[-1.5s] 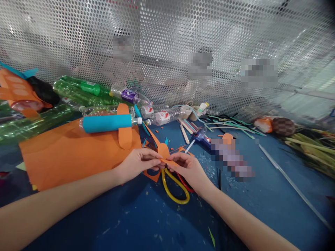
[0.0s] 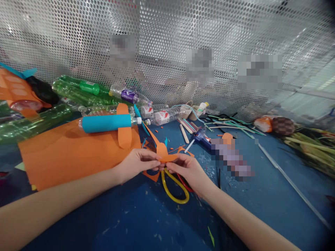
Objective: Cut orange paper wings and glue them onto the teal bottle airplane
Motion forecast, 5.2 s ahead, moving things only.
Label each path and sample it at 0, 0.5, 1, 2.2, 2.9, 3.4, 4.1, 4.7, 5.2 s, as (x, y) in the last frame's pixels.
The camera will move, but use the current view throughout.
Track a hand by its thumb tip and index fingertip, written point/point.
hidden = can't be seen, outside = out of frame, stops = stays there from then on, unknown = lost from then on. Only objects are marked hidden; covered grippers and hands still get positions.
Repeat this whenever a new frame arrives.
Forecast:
rounded orange paper wing: (164, 154) (164, 154) (166, 157) (165, 160) (165, 164) (163, 162) (145, 138) (155, 151) (156, 148)
yellow and red scissors: (172, 180) (172, 180) (172, 180) (172, 180) (172, 180) (171, 186) (180, 163) (180, 166) (181, 166)
left hand: (162, 164)/(163, 162) (162, 167)/(163, 160) (161, 161)/(161, 163) (157, 157)/(162, 155) (164, 166)/(164, 161) (161, 163)/(160, 160) (147, 139)/(146, 139) (154, 152)/(153, 133) (153, 153)/(157, 154)
right hand: (166, 165)/(165, 160) (166, 165)/(167, 163) (167, 164)/(168, 164) (172, 163)/(168, 160) (170, 162)/(174, 154) (174, 175)/(172, 167) (186, 166)/(183, 160) (185, 171)/(183, 164) (183, 136)/(178, 130)

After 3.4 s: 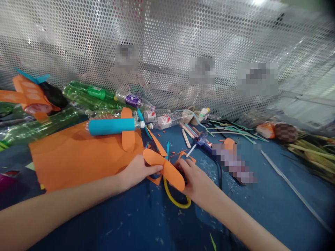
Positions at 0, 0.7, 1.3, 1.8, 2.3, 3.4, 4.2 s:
rounded orange paper wing: (165, 166) (148, 142) (158, 154) (156, 151) (150, 147) (153, 147) (153, 147)
orange paper strip: (158, 144) (158, 144) (158, 144) (158, 144) (164, 122) (161, 172) (157, 178)
yellow and red scissors: (173, 190) (183, 167) (183, 170) stops
left hand: (163, 167)/(163, 164) (151, 143)/(149, 142) (156, 156)/(155, 137) (155, 157)/(160, 157) (162, 164)/(166, 155) (165, 165)/(170, 164) (160, 158)/(164, 161)
right hand: (176, 179)/(174, 171) (187, 170)/(185, 164) (186, 175)/(185, 169) (185, 141)/(180, 135) (186, 134)/(183, 134) (168, 187)/(167, 182) (168, 196)/(157, 195)

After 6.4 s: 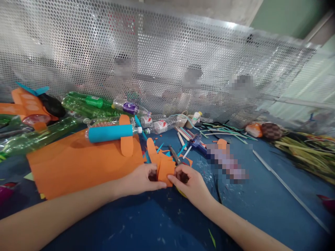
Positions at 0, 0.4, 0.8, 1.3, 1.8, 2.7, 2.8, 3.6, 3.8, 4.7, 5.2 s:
orange paper strip: (166, 171) (162, 184) (161, 199) (180, 216) (180, 211) (177, 212) (177, 212) (177, 212) (177, 212) (170, 213) (170, 212)
cream-colored pen: (181, 139) (181, 139) (181, 139) (181, 139) (181, 139) (176, 161) (177, 172) (181, 188) (192, 174) (180, 183) (180, 184)
right hand: (170, 175)/(175, 179) (171, 207)/(168, 207) (188, 160)/(188, 160) (181, 176)/(185, 165) (186, 163)/(190, 160) (181, 157)/(180, 159) (181, 166)/(180, 168) (172, 183)/(179, 185) (186, 167)/(191, 173) (175, 178)/(181, 184) (175, 179)/(181, 186)

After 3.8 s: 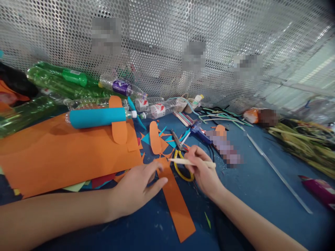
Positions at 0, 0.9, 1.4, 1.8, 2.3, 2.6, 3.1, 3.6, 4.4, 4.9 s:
orange paper strip: (176, 203) (168, 202) stops
cream-colored pen: (192, 162) (178, 171) (178, 172) (178, 170) (183, 168) (186, 169) (189, 170) (189, 172) (179, 171) (177, 171)
left hand: (166, 182)/(164, 173) (167, 207)/(167, 194) (167, 208)/(167, 194) (166, 207)/(168, 192) (166, 207)/(169, 192) (166, 208)/(169, 193) (166, 206)/(169, 193) (166, 206)/(169, 192) (168, 212)/(166, 194) (168, 210)/(165, 195)
right hand: (186, 155)/(190, 161) (173, 166)/(180, 172) (172, 167)/(179, 174) (173, 164)/(180, 172) (178, 163)/(186, 170) (181, 164)/(188, 169) (183, 165)/(192, 171) (185, 166)/(192, 173) (174, 163)/(180, 170) (173, 165)/(179, 173)

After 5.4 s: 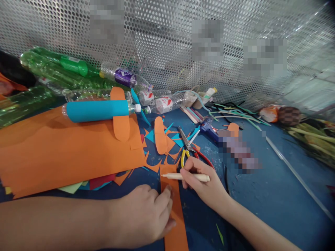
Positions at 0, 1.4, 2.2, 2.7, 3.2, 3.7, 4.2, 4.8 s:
orange paper strip: (175, 211) (176, 212) (172, 210) (172, 210) (172, 210) (172, 210) (171, 208) (167, 198)
yellow and red scissors: (189, 150) (189, 150) (189, 150) (189, 150) (189, 150) (189, 150) (191, 161) (202, 163)
cream-colored pen: (186, 176) (199, 172) (204, 169) (191, 177) (190, 177) (192, 181) (186, 137) (186, 137)
left hand: (174, 222)/(170, 202) (174, 223)/(173, 199) (158, 168)/(167, 160) (165, 177)/(171, 168) (167, 182)/(166, 184) (165, 182)/(169, 177) (170, 194)/(168, 160) (166, 176)/(170, 147)
right hand: (180, 169)/(188, 178) (192, 158)/(202, 172) (206, 155)/(209, 167) (192, 163)/(200, 175) (192, 158)/(197, 174) (211, 155)/(202, 172) (192, 156)/(191, 143) (197, 163)/(205, 172)

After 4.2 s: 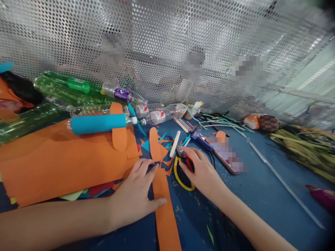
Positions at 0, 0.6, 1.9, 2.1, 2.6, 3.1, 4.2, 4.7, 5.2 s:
orange paper strip: (165, 211) (160, 200) (164, 189) (162, 187) (162, 185) (164, 189) (172, 191) (171, 190) (164, 182)
yellow and red scissors: (183, 167) (192, 168) (193, 189) (195, 191) (195, 193) (196, 193) (193, 191) (191, 188) (191, 186)
left hand: (164, 198)/(161, 167) (159, 180)/(162, 154) (169, 151)/(172, 157) (168, 151)/(169, 158) (167, 153)/(169, 158) (168, 153)/(170, 160) (172, 158)/(170, 164) (170, 157)/(168, 163) unknown
right hand: (183, 162)/(182, 151) (187, 168)/(194, 176) (184, 198)/(172, 176) (190, 204)/(171, 169) (195, 210)/(171, 177) (196, 207)/(179, 193) (192, 198)/(174, 189) (186, 194)/(176, 195) (186, 191)/(178, 194)

